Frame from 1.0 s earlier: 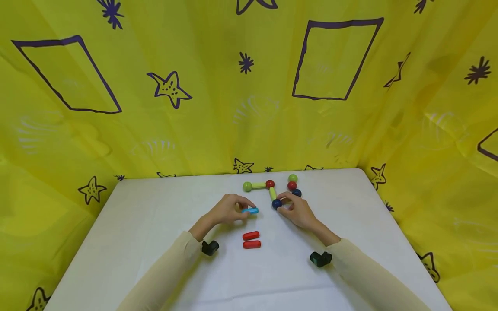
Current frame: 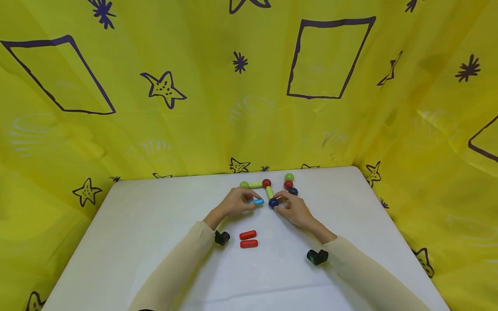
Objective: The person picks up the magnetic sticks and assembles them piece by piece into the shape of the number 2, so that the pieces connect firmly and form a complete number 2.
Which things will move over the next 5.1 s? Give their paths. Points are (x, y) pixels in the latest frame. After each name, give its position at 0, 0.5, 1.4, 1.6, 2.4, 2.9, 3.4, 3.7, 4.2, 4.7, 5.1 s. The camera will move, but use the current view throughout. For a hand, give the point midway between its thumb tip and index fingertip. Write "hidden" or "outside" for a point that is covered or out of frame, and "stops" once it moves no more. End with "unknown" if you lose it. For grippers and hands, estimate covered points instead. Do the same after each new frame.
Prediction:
left hand: (262, 204) (265, 204) (266, 205) (266, 205) (260, 190) (262, 186) (276, 176) (284, 175) (294, 179) (296, 184) (295, 185)

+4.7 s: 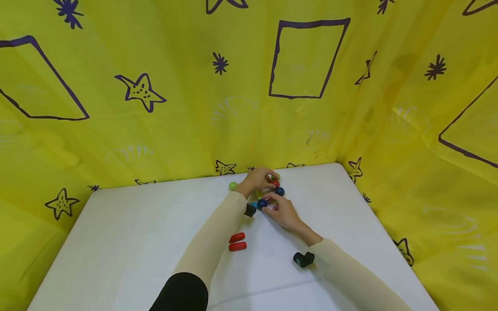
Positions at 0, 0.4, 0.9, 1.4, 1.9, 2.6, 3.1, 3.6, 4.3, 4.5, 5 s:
red magnetic ball: (275, 184) (275, 183) (273, 180) (264, 175) (247, 180) (229, 200) (229, 205) (233, 205) stops
left hand: (281, 184) (281, 185) (279, 181) (269, 176) (251, 181) (233, 202) (233, 206) (237, 206) stops

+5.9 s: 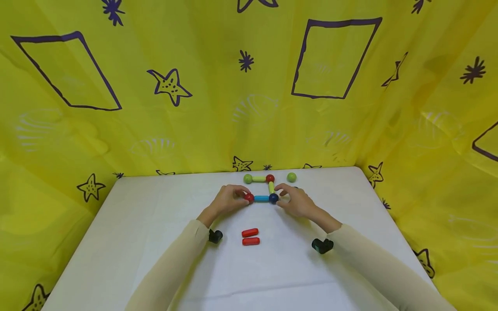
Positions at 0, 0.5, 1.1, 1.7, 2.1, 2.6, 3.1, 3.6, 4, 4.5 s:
red magnetic stick: (250, 232) (250, 232) (250, 232) (250, 232) (248, 233) (248, 232) (251, 226) (262, 211) (266, 211) (259, 212)
right hand: (279, 197) (277, 200) (258, 219) (248, 233) (249, 235) (249, 235) (254, 227) (264, 212) (268, 211) (261, 210)

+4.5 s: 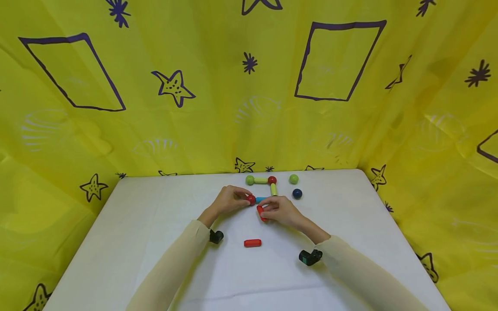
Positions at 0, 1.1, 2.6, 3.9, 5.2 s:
right hand: (263, 211) (257, 210) (263, 209) (307, 194) (302, 194)

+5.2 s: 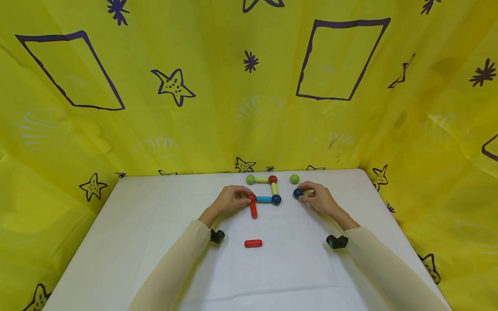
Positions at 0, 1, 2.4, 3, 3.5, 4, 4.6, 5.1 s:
dark blue magnetic ball: (298, 194) (298, 196) (282, 209) (266, 218) (261, 221) (256, 222) stops
right hand: (303, 194) (302, 196) (285, 210) (270, 219) (264, 222) (259, 223) stops

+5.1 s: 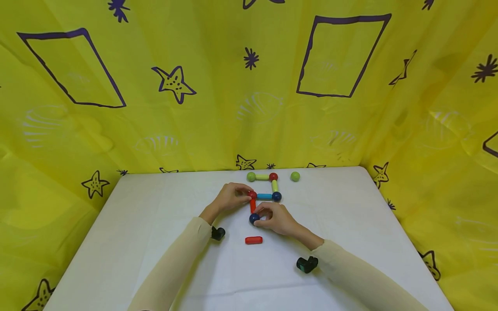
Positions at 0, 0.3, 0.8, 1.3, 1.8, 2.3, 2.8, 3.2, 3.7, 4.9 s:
red magnetic stick: (254, 240) (254, 240) (254, 240) (254, 240) (254, 240) (253, 241) (253, 240) (254, 238) (265, 225) (272, 216)
right hand: (257, 220) (257, 220) (261, 221) (262, 226) (255, 243) (252, 244) (253, 244) (255, 241) (267, 228) (274, 218)

